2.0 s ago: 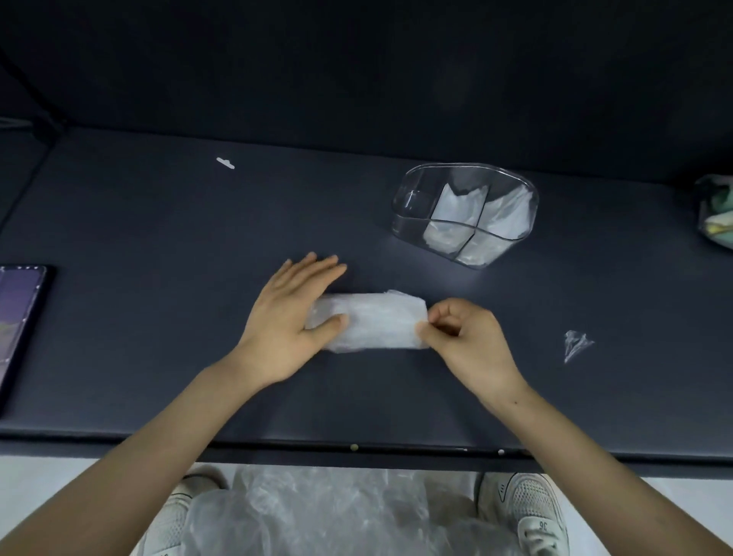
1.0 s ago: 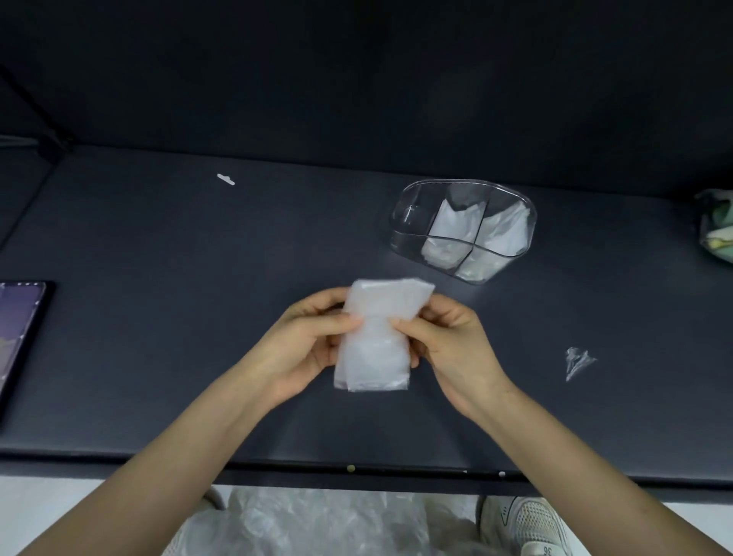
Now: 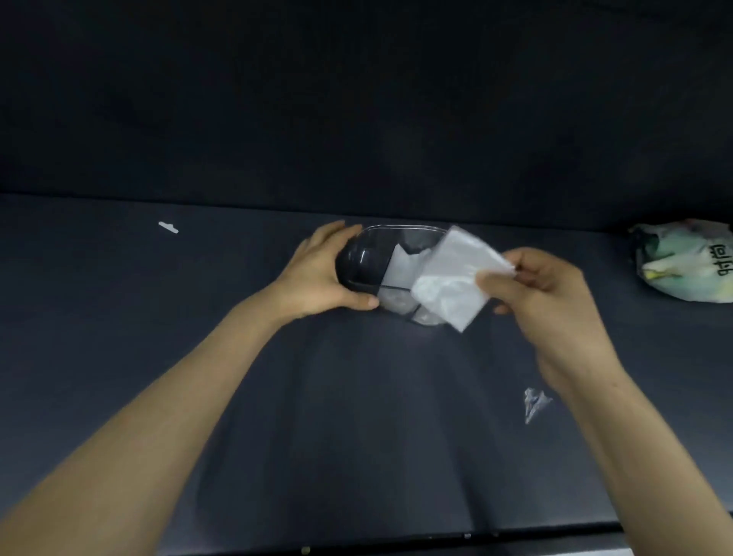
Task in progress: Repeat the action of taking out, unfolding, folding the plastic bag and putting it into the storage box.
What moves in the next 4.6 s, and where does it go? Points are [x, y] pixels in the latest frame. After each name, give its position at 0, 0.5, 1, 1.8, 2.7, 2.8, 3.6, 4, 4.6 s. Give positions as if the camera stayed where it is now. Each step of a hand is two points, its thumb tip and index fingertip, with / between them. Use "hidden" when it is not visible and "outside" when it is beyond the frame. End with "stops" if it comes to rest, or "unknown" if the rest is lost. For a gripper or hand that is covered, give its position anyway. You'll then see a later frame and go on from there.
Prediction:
translucent white plastic bag: [460, 279] [457, 285] [429, 332] [427, 327] [414, 272] stops
clear divided storage box: [399, 271] [412, 292] [392, 326] [390, 329] [390, 276] [387, 273] [394, 250] stops
translucent white plastic bag: hidden hidden hidden hidden hidden hidden outside outside [295, 462]
left hand: [376, 305]/[360, 224] [391, 331]/[368, 237] [373, 374]/[352, 274] [370, 376]/[346, 275] [372, 317]/[337, 237] [364, 319]/[328, 237] [234, 430]/[229, 381] [226, 408]/[235, 399] [233, 396]/[246, 406]
right hand: [474, 278]/[478, 278] [473, 275]/[450, 252] [431, 326]/[422, 320] [409, 331]/[395, 309] [444, 317]/[447, 297] [432, 345]/[428, 330] outside outside [303, 396]/[306, 313]

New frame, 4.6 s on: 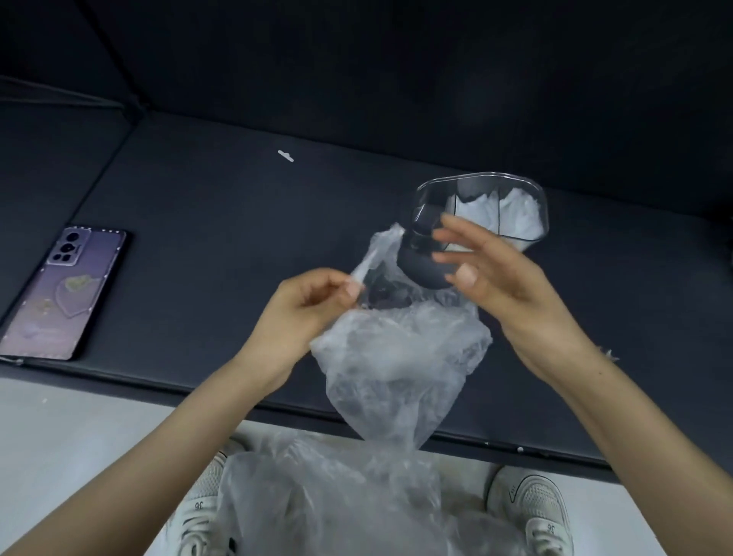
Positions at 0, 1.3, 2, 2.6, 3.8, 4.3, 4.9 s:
translucent white plastic bag: [401, 344] [397, 271] [370, 280] [348, 281] [330, 251] [324, 233] [326, 259]
left hand: [358, 284]/[365, 296] [385, 225]/[361, 206] [389, 215]/[382, 225] [324, 202]/[333, 213] [243, 175]/[248, 188] [237, 176]/[241, 192] [251, 217]/[239, 250]
right hand: [442, 272]/[439, 218] [445, 194]/[439, 242] [420, 257]/[414, 236] [391, 265]/[411, 282] [474, 228]/[484, 201] [389, 275]/[388, 254] [437, 298]/[454, 298]

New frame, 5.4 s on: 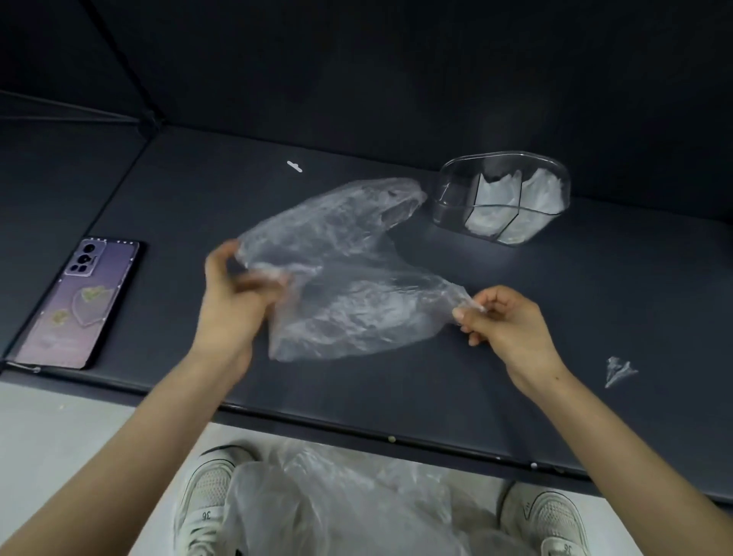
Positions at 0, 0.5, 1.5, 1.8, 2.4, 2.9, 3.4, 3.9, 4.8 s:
translucent white plastic bag: [341, 279] [326, 265] [323, 284] [322, 319] [338, 329] [327, 313] [312, 305] [307, 307] [299, 308]
left hand: [281, 289]/[249, 247] [274, 304]/[259, 295] [241, 345]/[230, 331] [235, 333]/[211, 317] [327, 212]/[325, 226] [274, 194]/[286, 201] [250, 188]/[259, 194] [265, 179]/[273, 184] [259, 181]/[271, 185]
right hand: [454, 311]/[471, 313] [444, 322]/[450, 328] [272, 254]/[273, 223] [298, 252]/[312, 230] [414, 255]/[420, 273] [422, 300]/[425, 265] [436, 279]/[431, 300] [352, 264]/[362, 244] [360, 283]/[367, 280]

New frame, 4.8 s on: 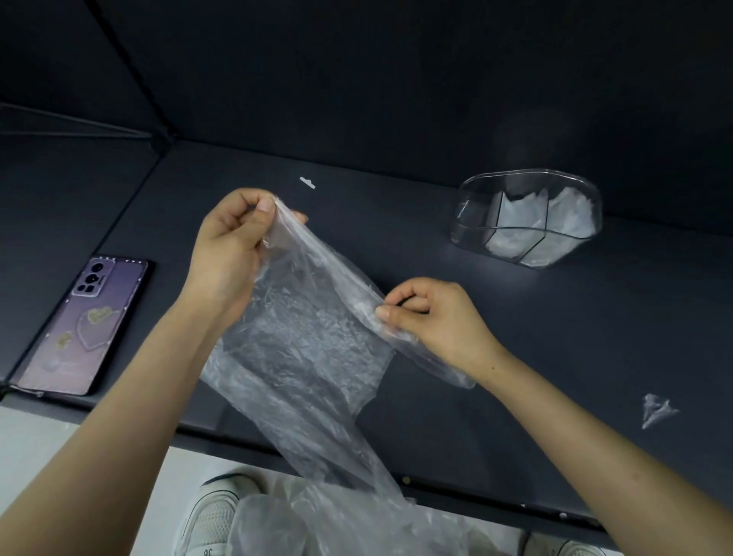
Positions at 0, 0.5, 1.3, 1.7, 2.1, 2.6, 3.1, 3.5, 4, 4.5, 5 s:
translucent white plastic bag: [309, 338] [330, 347] [391, 312] [379, 329] [382, 340] [388, 360] [394, 349] [412, 349] [424, 356] [432, 373] [418, 368]
left hand: [270, 203]/[282, 208] [265, 206]/[274, 217] [316, 243]/[303, 231] [362, 381]/[353, 329] [359, 384]/[356, 329] [286, 357]/[318, 349] [319, 301]/[307, 327] [368, 331]/[366, 300] [391, 346]/[375, 297] [404, 370]/[378, 322] [402, 374]/[378, 320]
right hand: [374, 310]/[381, 307] [400, 282]/[404, 295] [443, 212]/[450, 212] [386, 376]/[387, 334] [435, 430]/[435, 373] [431, 363]/[427, 379] [432, 326]/[446, 346] [449, 333]/[471, 347] [488, 324]/[477, 301] [475, 370]/[486, 335] [437, 377]/[443, 334]

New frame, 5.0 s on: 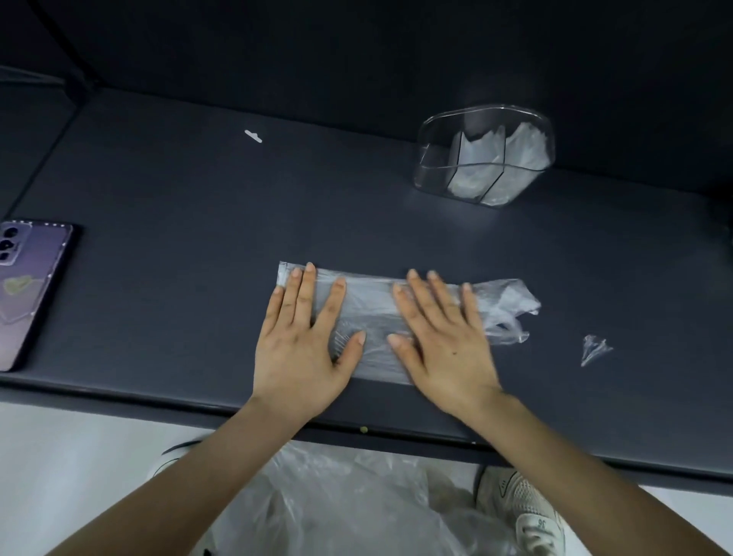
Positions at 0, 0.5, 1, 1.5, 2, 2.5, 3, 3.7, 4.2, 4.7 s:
translucent white plastic bag: [376, 324] [378, 319] [373, 302] [370, 294] [386, 298] [394, 301] [392, 300] [390, 312] [368, 240] [353, 290]
left hand: [359, 330]/[334, 279] [354, 321]/[318, 261] [313, 287]/[307, 293] [292, 264]/[276, 250] [366, 306]/[356, 264] [369, 309]/[360, 264] [371, 310]/[361, 265] [390, 351]/[408, 317] [394, 263]/[361, 322] [348, 269]/[352, 256]
right hand: [394, 332]/[400, 290] [410, 358]/[411, 362] [421, 296]/[415, 305] [414, 276]/[417, 287] [443, 275]/[432, 272] [460, 301]/[462, 268] [430, 295]/[432, 268] [412, 318]/[436, 343] [395, 270]/[390, 262] [383, 305]/[385, 313]

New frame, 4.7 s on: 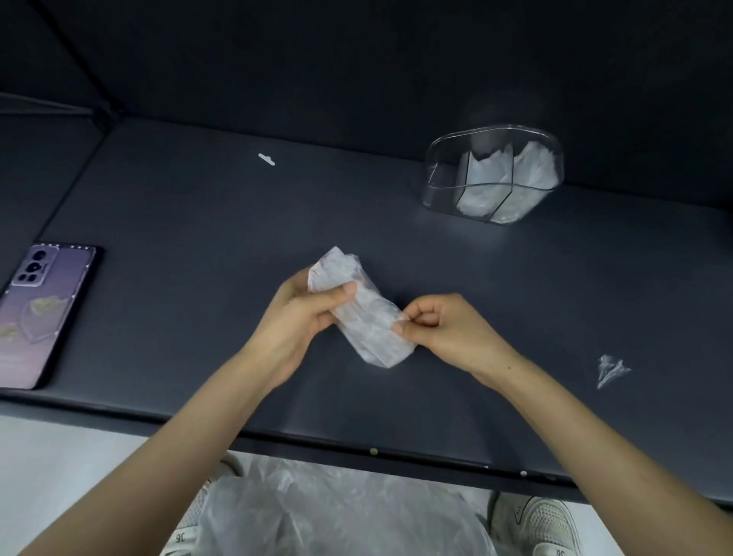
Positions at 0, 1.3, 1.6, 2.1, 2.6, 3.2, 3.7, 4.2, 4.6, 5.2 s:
translucent white plastic bag: [362, 310] [388, 341] [392, 334] [393, 341] [390, 335] [386, 338] [384, 316] [391, 316] [402, 327] [456, 280]
left hand: [357, 289]/[361, 276] [381, 321]/[382, 291] [376, 323]/[368, 288] [387, 322]/[386, 284] [358, 327]/[361, 292] [370, 321]/[364, 262] [405, 323]/[398, 297] [381, 313]/[391, 298] [399, 298]/[413, 313] [452, 247]/[442, 257]
right hand: [392, 324]/[394, 332] [390, 341]/[412, 333] [417, 333]/[427, 296] [397, 347]/[400, 306] [443, 362]/[448, 319] [430, 334]/[445, 341] [406, 303]/[402, 299] [402, 310]/[401, 288] [433, 301]/[414, 298] [468, 267]/[462, 270]

